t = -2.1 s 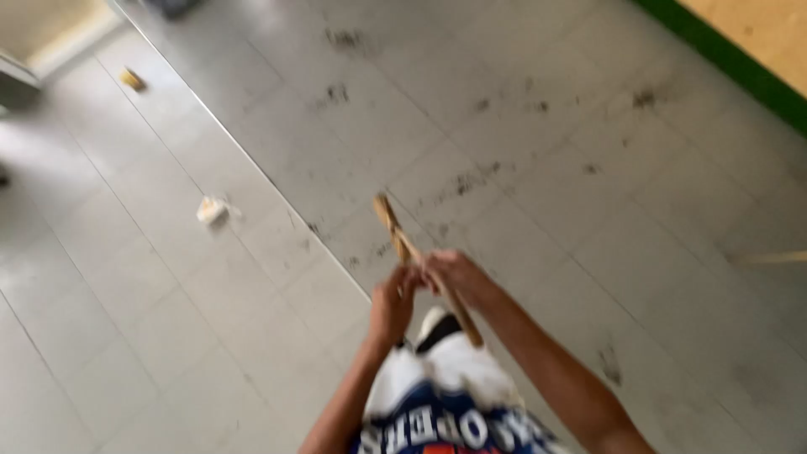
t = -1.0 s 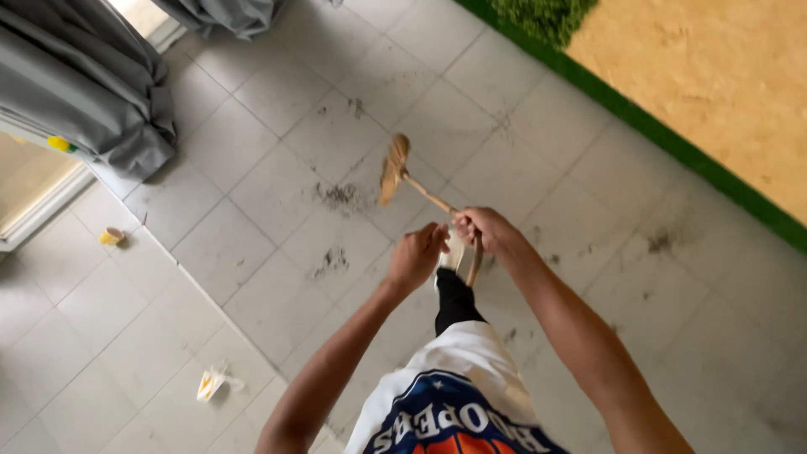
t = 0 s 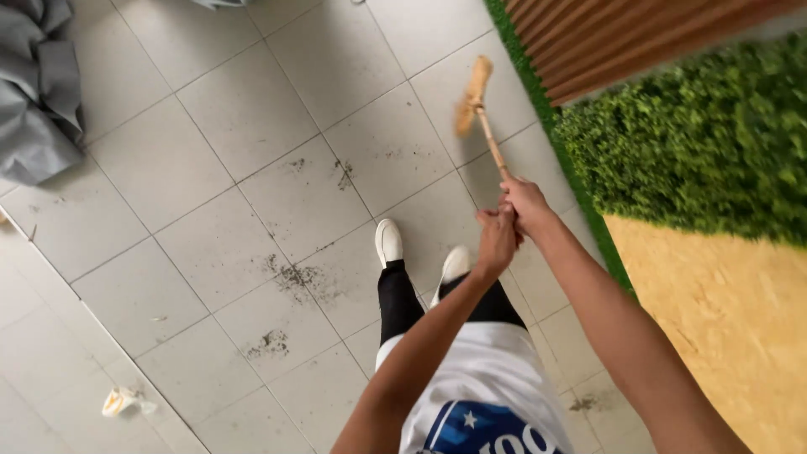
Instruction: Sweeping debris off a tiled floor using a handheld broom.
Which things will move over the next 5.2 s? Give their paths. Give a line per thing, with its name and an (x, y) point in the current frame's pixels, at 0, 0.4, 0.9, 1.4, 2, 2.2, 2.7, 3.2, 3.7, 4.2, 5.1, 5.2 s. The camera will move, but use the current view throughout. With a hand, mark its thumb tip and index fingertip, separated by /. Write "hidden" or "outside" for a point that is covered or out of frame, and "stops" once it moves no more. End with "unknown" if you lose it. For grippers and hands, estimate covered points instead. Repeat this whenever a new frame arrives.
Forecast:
straw broom with bamboo handle: (488, 134) (385, 168) outside (358, 77) (350, 63) (281, 58) (281, 34) outside (104, 56) (119, 39) (293, 123) (354, 115)
left hand: (506, 205)/(497, 214) (420, 226)/(421, 223) (552, 53)/(550, 67) (479, 116)/(453, 111) (396, 111)/(390, 112) (396, 90)/(383, 89) (324, 85)/(347, 77) outside (166, 14)/(202, 26) (151, 9)/(160, 25) outside outside
right hand: (500, 183)/(503, 182) (405, 218)/(404, 215) (536, 61)/(529, 61) (445, 117)/(436, 104) (376, 107)/(377, 112) (366, 92)/(363, 90) (315, 71)/(318, 74) outside (189, 37)/(194, 42) (196, 53)/(201, 55) (321, 69)/(322, 61) (376, 57)/(378, 53)

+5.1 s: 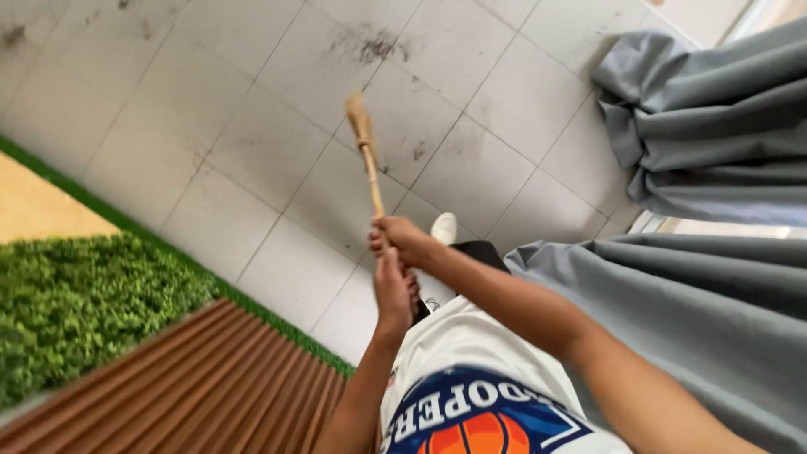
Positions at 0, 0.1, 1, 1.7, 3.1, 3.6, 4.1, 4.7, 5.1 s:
straw broom with bamboo handle: (369, 164) (334, 196) (377, 189) (322, 241) (223, 181) (187, 172) (247, 305) (218, 282) (172, 175)
left hand: (390, 248)/(402, 264) (356, 280)/(375, 290) (437, 280)/(455, 276) (394, 298)/(412, 294) (317, 255)/(292, 248) (227, 216)/(248, 212) (254, 283)/(267, 276) (275, 272)/(293, 266) (248, 229)/(248, 231)
right hand: (375, 219)/(378, 225) (344, 250)/(344, 254) (417, 254)/(413, 255) (375, 276)/(379, 281) (267, 230)/(268, 235) (237, 200)/(243, 205) (283, 289)/(287, 293) (264, 274)/(268, 278) (222, 213)/(225, 219)

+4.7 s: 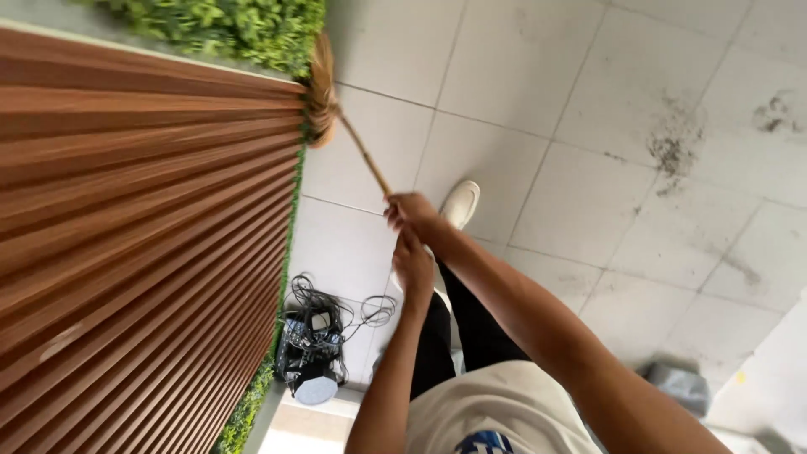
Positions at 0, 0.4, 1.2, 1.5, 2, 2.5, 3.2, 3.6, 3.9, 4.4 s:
straw broom with bamboo handle: (356, 140) (512, 43) outside outside outside outside outside outside outside outside
left hand: (409, 231)/(418, 234) (476, 211)/(473, 213) (397, 72)/(410, 106) (433, 59)/(438, 103) (441, 7)/(461, 33) outside outside outside outside outside
right hand: (390, 197)/(388, 205) (473, 140)/(465, 147) (383, 51)/(387, 57) (429, 33)/(423, 49) (425, 24)/(423, 32) outside outside outside outside outside

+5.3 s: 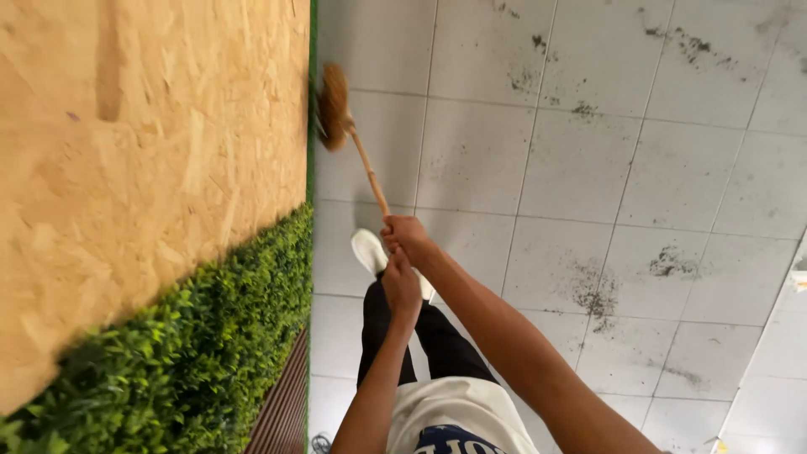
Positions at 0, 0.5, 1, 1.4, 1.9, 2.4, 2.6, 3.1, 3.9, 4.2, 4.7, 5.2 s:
straw broom with bamboo handle: (362, 154) (351, 68) (384, 44) (374, 50) (342, 75) outside outside outside outside (355, 30) outside outside
left hand: (400, 250)/(409, 256) (357, 181)/(374, 199) (360, 143)/(372, 171) (377, 126)/(387, 140) (417, 119)/(433, 134) (413, 72)/(424, 95) (413, 33)/(425, 57) (391, 7)/(400, 33) outside/(429, 14) (430, 71)/(449, 82) outside outside
right hand: (387, 216)/(389, 222) (362, 154)/(364, 159) (380, 133)/(378, 133) (381, 114)/(383, 119) (391, 114)/(393, 116) (394, 48)/(394, 53) (404, 43)/(407, 45) (381, 13)/(383, 17) outside (399, 87)/(401, 95) outside outside

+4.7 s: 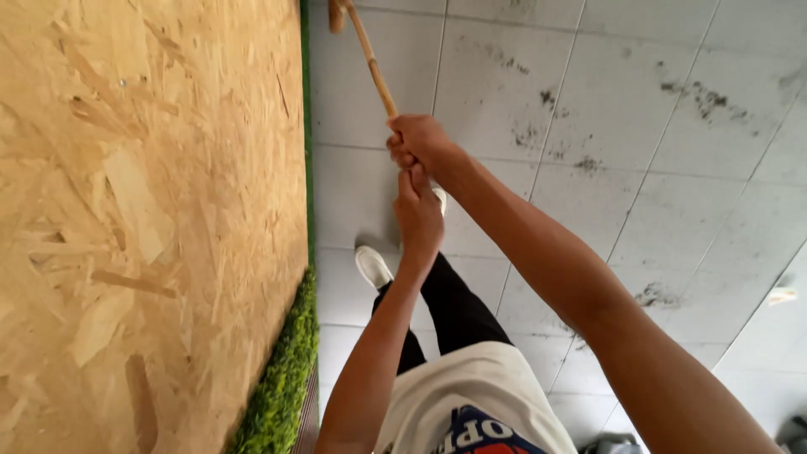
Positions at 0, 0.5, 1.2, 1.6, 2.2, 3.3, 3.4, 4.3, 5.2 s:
straw broom with bamboo handle: (368, 53) (462, 49) outside outside outside outside outside outside outside
left hand: (421, 169)/(430, 178) (433, 186)/(441, 214) (351, 3)/(369, 49) outside (410, 15)/(427, 43) outside outside/(469, 30) outside outside
right hand: (394, 114)/(401, 135) (437, 132)/(438, 141) outside outside (375, 12)/(378, 15) outside outside/(445, 8) outside outside

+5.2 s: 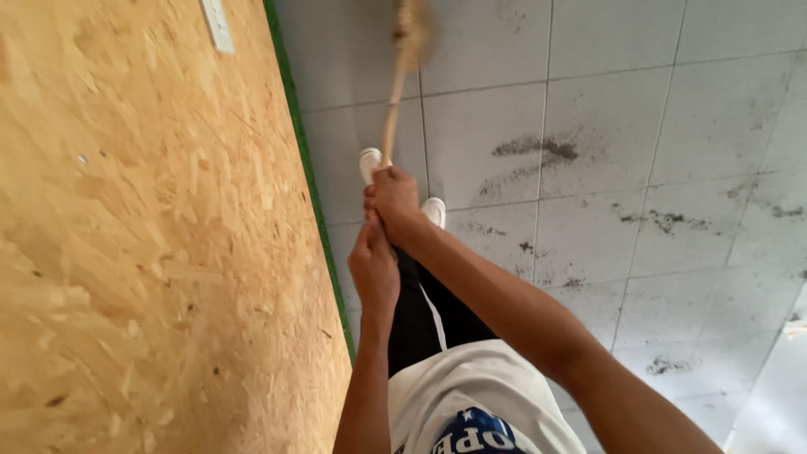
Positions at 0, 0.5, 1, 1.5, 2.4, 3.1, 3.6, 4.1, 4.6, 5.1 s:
straw broom with bamboo handle: (398, 82) (441, 23) outside outside outside (534, 20) (539, 53) (577, 101) (796, 120) (670, 282)
left hand: (374, 220)/(392, 226) (401, 126)/(420, 155) (382, 84)/(393, 111) (422, 56)/(434, 92) (451, 130)/(437, 93) (578, 104)/(554, 128) (476, 170)/(470, 174) (572, 170)/(570, 197) (659, 176)/(641, 201) (648, 234)/(605, 227)
right hand: (378, 171)/(371, 178) (417, 107)/(411, 114) (387, 67)/(380, 76) (410, 40)/(405, 45) (427, 56)/(417, 58) (492, 120)/(488, 117) (467, 129)/(459, 132) (513, 161)/(513, 164) (727, 191)/(708, 185) (592, 249)/(593, 252)

